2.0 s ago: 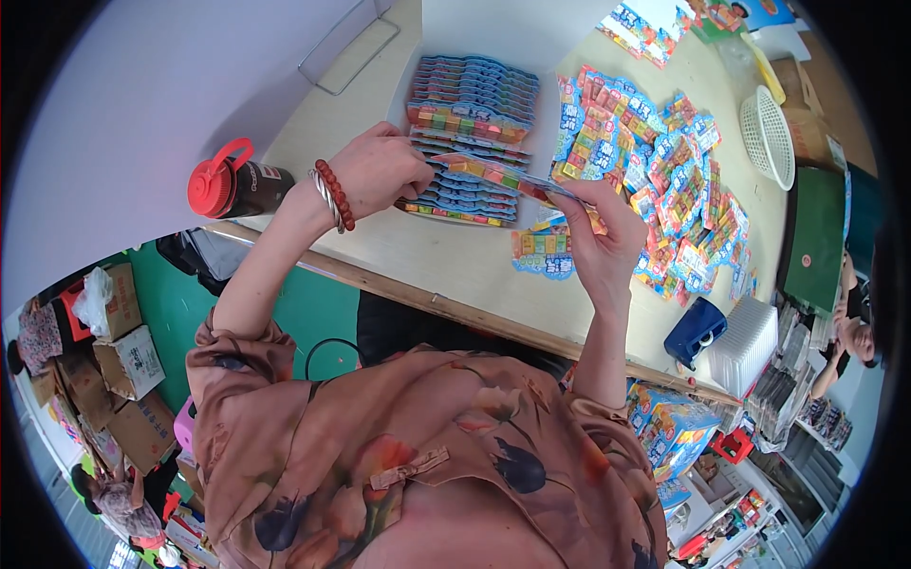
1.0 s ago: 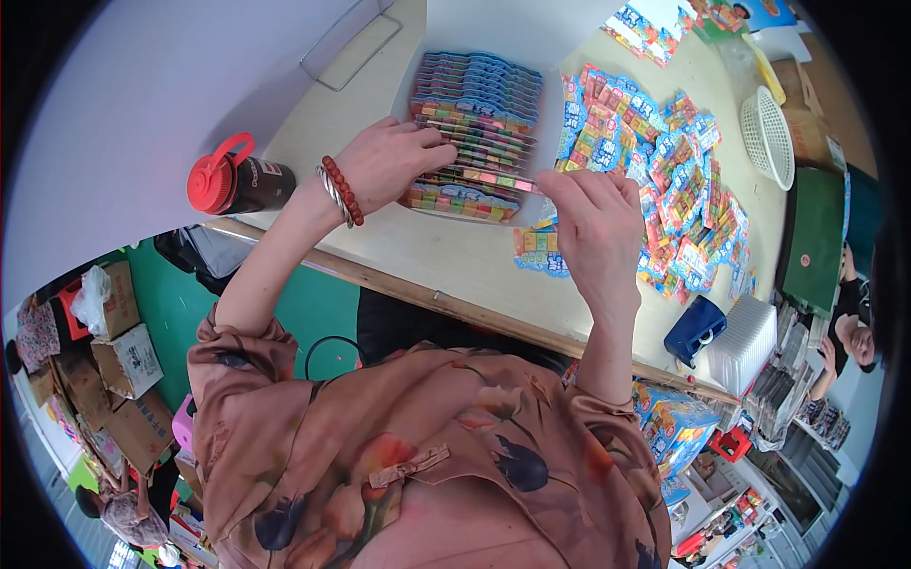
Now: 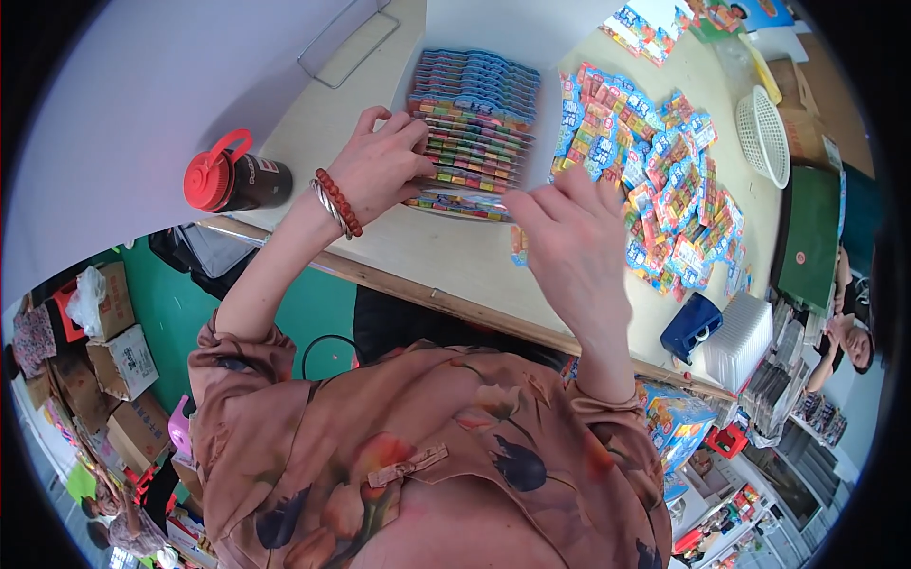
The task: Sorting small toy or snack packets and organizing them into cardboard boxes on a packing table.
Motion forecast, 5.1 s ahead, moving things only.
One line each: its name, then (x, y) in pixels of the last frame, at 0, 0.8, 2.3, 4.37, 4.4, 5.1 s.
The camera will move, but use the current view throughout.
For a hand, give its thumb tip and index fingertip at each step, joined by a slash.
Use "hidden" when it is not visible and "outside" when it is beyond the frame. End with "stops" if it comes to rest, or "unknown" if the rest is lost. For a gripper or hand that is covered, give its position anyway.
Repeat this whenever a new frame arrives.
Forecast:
blue printed candy display box: (471, 132) (471, 132) (447, 165) (438, 152) (439, 151) (468, 152)
left hand: (414, 188)/(428, 173) (424, 191)/(428, 160) (351, 180)/(376, 131) (437, 243)/(445, 203) (440, 245)/(448, 205) (427, 80)/(414, 56)
right hand: (533, 223)/(521, 206) (487, 207)/(489, 189) (437, 89)/(438, 86) (468, 172)/(544, 151) (478, 162)/(549, 143) (528, 90)/(530, 83)

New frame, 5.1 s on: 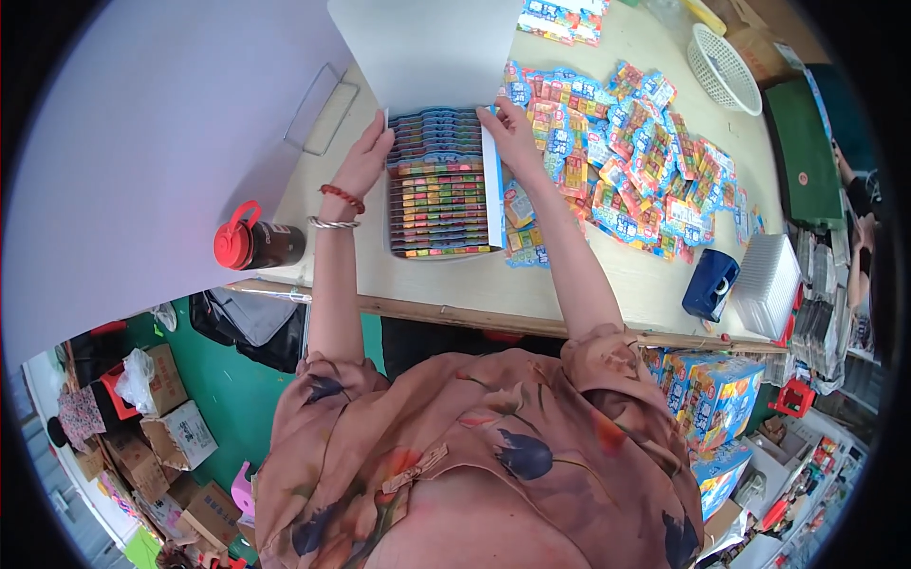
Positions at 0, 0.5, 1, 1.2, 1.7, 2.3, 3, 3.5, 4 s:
left hand: (390, 130)/(377, 112) (397, 127)/(390, 103) (379, 175)/(389, 154) (408, 244)/(390, 191) (404, 253)/(394, 217) (406, 252)/(402, 226) (442, 247)/(465, 229) (437, 247)/(456, 230) (442, 247)/(456, 230)
right hand: (478, 111)/(480, 104) (484, 108)/(477, 100) (503, 174)/(496, 143) (493, 246)/(490, 188) (504, 240)/(490, 208) (504, 243)/(488, 218) (485, 248)/(480, 235) (714, 299)/(716, 296) (718, 305)/(714, 303)

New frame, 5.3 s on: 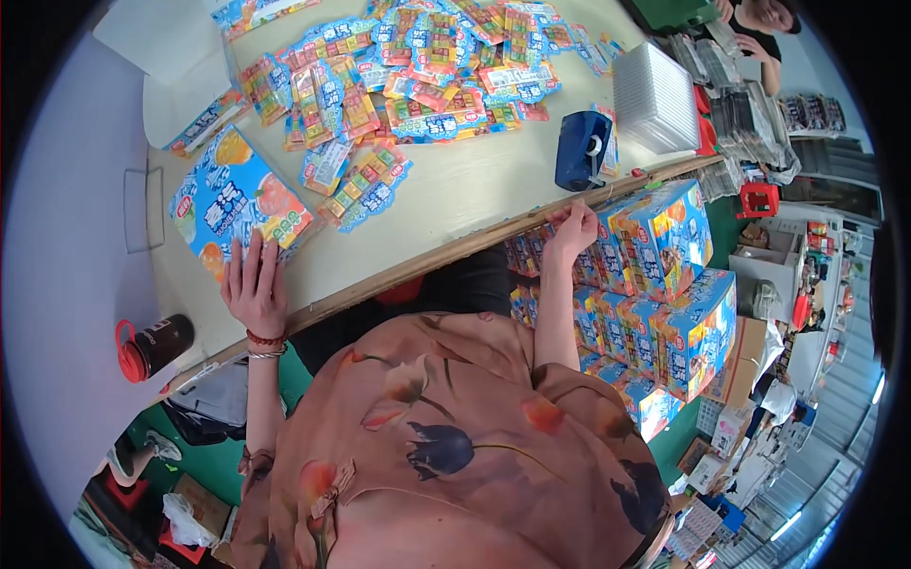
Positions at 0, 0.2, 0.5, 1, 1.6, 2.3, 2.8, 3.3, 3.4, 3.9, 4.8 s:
piece of clear tape: hidden hidden hidden hidden hidden (383, 248) (342, 262) (360, 257) (385, 248) (525, 245) (571, 208)
right hand: (582, 200)/(574, 206) (576, 196)/(571, 203) (575, 191)/(571, 201) (583, 206)/(572, 220) (570, 196)/(571, 212) (390, 239)/(387, 251) (352, 255)/(358, 268) (379, 250)/(385, 262) (405, 243)/(410, 255) (537, 244)/(534, 253) (573, 212)/(564, 224)

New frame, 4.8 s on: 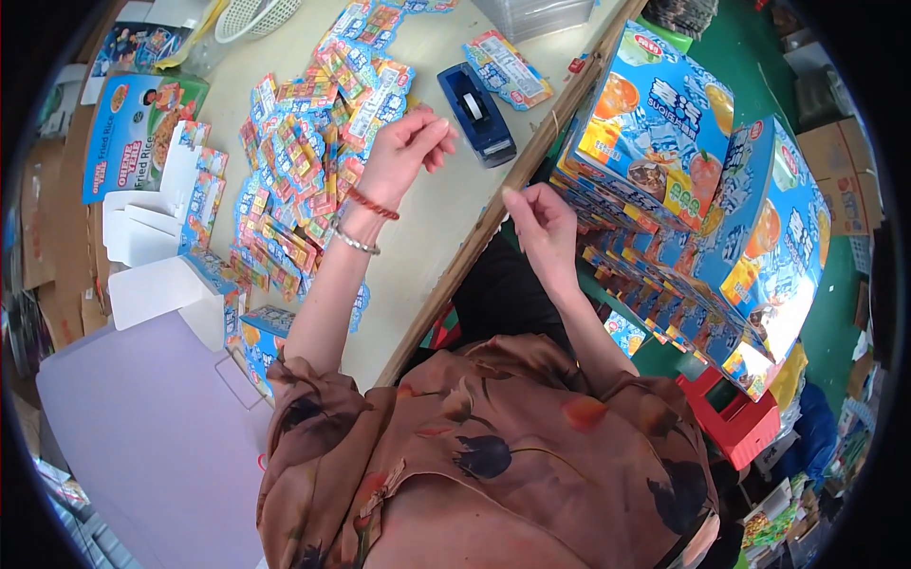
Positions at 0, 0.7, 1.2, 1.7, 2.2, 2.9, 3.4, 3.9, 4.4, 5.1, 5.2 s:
piece of clear tape: (504, 192) (461, 208) (337, 326) (325, 373) (340, 395) (332, 383) (330, 371) (330, 370) (315, 362) (296, 400) (297, 397)
left hand: (443, 121)/(455, 137) (359, 131)/(377, 137) (332, 347)/(323, 328) (322, 378)/(293, 374) (336, 397)/(316, 412) (325, 385)/(312, 397) (322, 376)/(312, 385) (320, 371)/(306, 381) (316, 364)/(299, 372) (290, 430)/(298, 398) (291, 428)/(300, 393)
right hand: (506, 198)/(512, 213) (483, 202)/(464, 217) (373, 348)/(343, 326) (345, 389)/(331, 377) (344, 394)/(339, 376) (343, 385)/(345, 383) (340, 372)/(338, 369) (337, 367)/(339, 368) (354, 359)/(371, 347) (309, 400)/(304, 390) (314, 405)/(313, 397)

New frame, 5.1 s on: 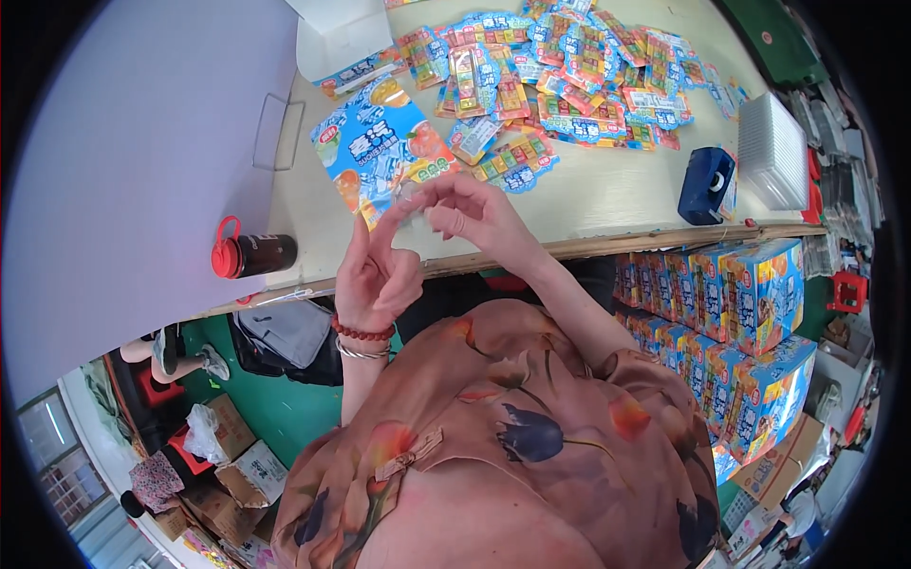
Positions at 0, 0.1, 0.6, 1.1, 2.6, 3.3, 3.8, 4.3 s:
left hand: (356, 216)/(416, 194) (359, 215)/(422, 191) (408, 220)/(404, 206) (403, 217)/(399, 195) (403, 209)/(402, 174) (411, 193)/(404, 176) (401, 192)/(403, 174) (377, 191)/(401, 166)
right hand: (431, 208)/(422, 194) (426, 218)/(420, 209) (428, 258)/(431, 258) (440, 234)/(444, 240) (421, 207)/(424, 216) (438, 206)/(428, 196) (429, 194)/(408, 179) (429, 202)/(406, 197)

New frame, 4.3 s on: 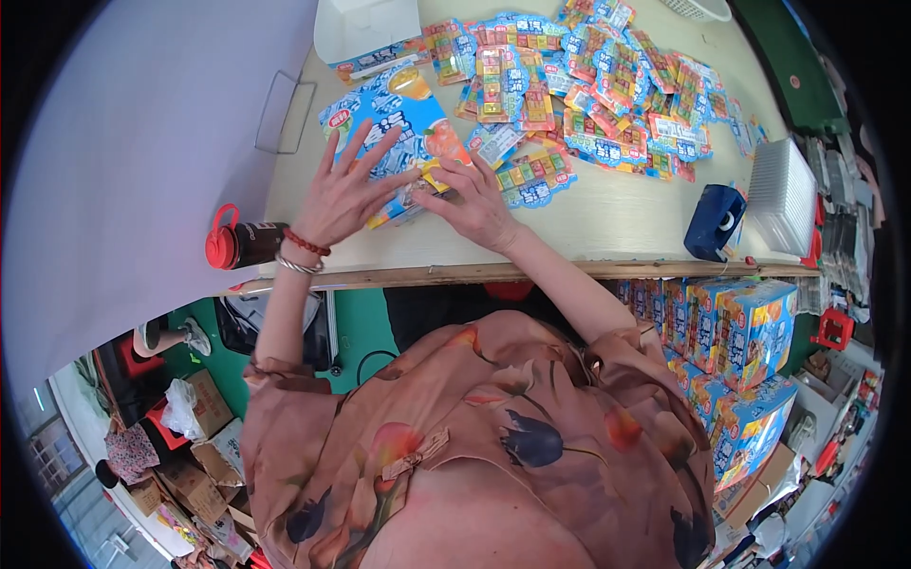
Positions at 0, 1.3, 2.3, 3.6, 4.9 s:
blue printed candy display box: (394, 139) (392, 141) (389, 150) (546, 413) hidden
left hand: (386, 190)/(416, 167) (354, 138)/(318, 131) (344, 192)/(354, 170) (588, 383)/(612, 366) (407, 234)/(387, 206)
right hand: (438, 204)/(416, 199) (433, 211)/(415, 198) (428, 163)/(443, 95) (535, 434)/(555, 427) (701, 209)/(740, 237)

